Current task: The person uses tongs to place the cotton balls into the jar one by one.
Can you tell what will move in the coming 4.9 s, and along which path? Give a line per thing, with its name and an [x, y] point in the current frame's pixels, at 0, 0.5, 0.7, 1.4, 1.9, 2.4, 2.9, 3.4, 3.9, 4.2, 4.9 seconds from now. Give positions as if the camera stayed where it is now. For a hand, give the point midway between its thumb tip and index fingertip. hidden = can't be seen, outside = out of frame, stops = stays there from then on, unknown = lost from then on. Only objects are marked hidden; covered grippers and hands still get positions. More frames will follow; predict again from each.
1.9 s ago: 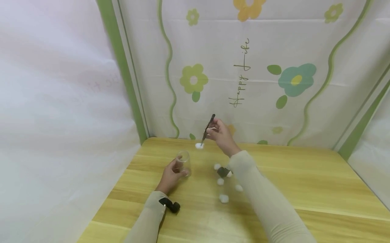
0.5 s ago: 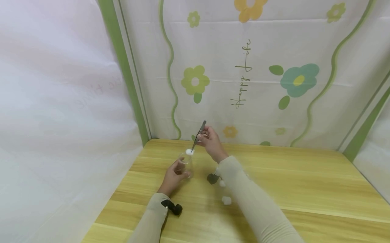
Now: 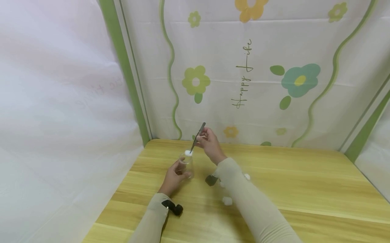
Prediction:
white cotton ball: [188, 153] [187, 154] [186, 155] [185, 159] [186, 159] [186, 158] [187, 157] [191, 172] stops

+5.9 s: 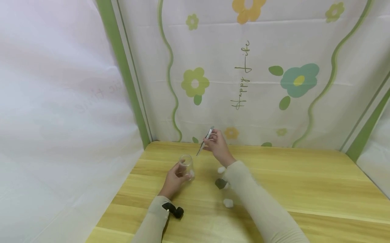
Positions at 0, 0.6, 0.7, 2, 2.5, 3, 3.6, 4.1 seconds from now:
metal tweezers: [205, 140] [211, 141] [212, 141] [222, 146] [224, 148] [226, 150] [226, 154] [225, 155]
right hand: [207, 136] [212, 136] [213, 136] [222, 140] [225, 143] [227, 145] [227, 148] [227, 150]

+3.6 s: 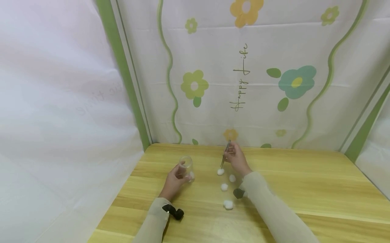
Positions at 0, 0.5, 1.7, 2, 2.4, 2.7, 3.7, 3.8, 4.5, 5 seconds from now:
metal tweezers: [225, 155] [225, 156] [226, 158] [226, 157] [226, 158] [227, 158] [227, 150] [226, 150] [223, 146] [220, 142]
white cotton ball: [221, 172] [221, 172] [220, 174] [220, 173] [220, 175] [220, 175] [219, 167] [219, 167] [215, 163] [212, 160]
right hand: [226, 149] [226, 151] [227, 154] [227, 153] [227, 153] [228, 153] [228, 145] [228, 145] [225, 140] [222, 137]

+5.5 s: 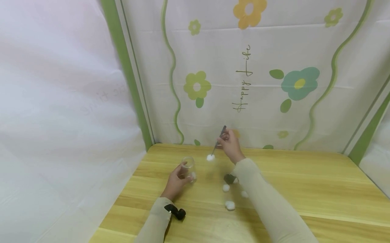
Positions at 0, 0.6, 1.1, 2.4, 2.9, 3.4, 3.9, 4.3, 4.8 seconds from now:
metal tweezers: [219, 140] [214, 138] [211, 137] [201, 139] [199, 142] [199, 144] stops
white cotton ball: [210, 158] [206, 156] [202, 155] [190, 157] [188, 160] stops
right hand: [220, 135] [215, 133] [213, 132] [201, 135] [199, 138] [198, 141] stops

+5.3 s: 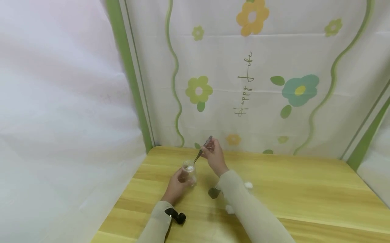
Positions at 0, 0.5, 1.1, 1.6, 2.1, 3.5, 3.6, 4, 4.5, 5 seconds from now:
metal tweezers: [203, 149] [206, 148] [214, 148] [221, 149] [227, 151] [234, 163] [234, 164] [234, 169] [233, 172] [232, 175]
right hand: [204, 145] [207, 144] [216, 141] [223, 142] [229, 144] [236, 157] [236, 158] [236, 162] [236, 166] [235, 168]

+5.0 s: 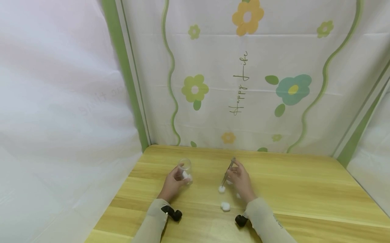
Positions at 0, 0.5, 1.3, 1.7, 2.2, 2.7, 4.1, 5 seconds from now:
metal tweezers: [228, 172] [228, 174] [228, 174] [229, 171] [229, 168] [229, 165] [218, 151] [212, 145]
white cotton ball: [222, 190] [222, 190] [221, 189] [221, 187] [221, 184] [221, 180] [210, 166] [204, 160]
right hand: [231, 166] [229, 168] [229, 169] [230, 167] [230, 165] [230, 161] [219, 147] [213, 141]

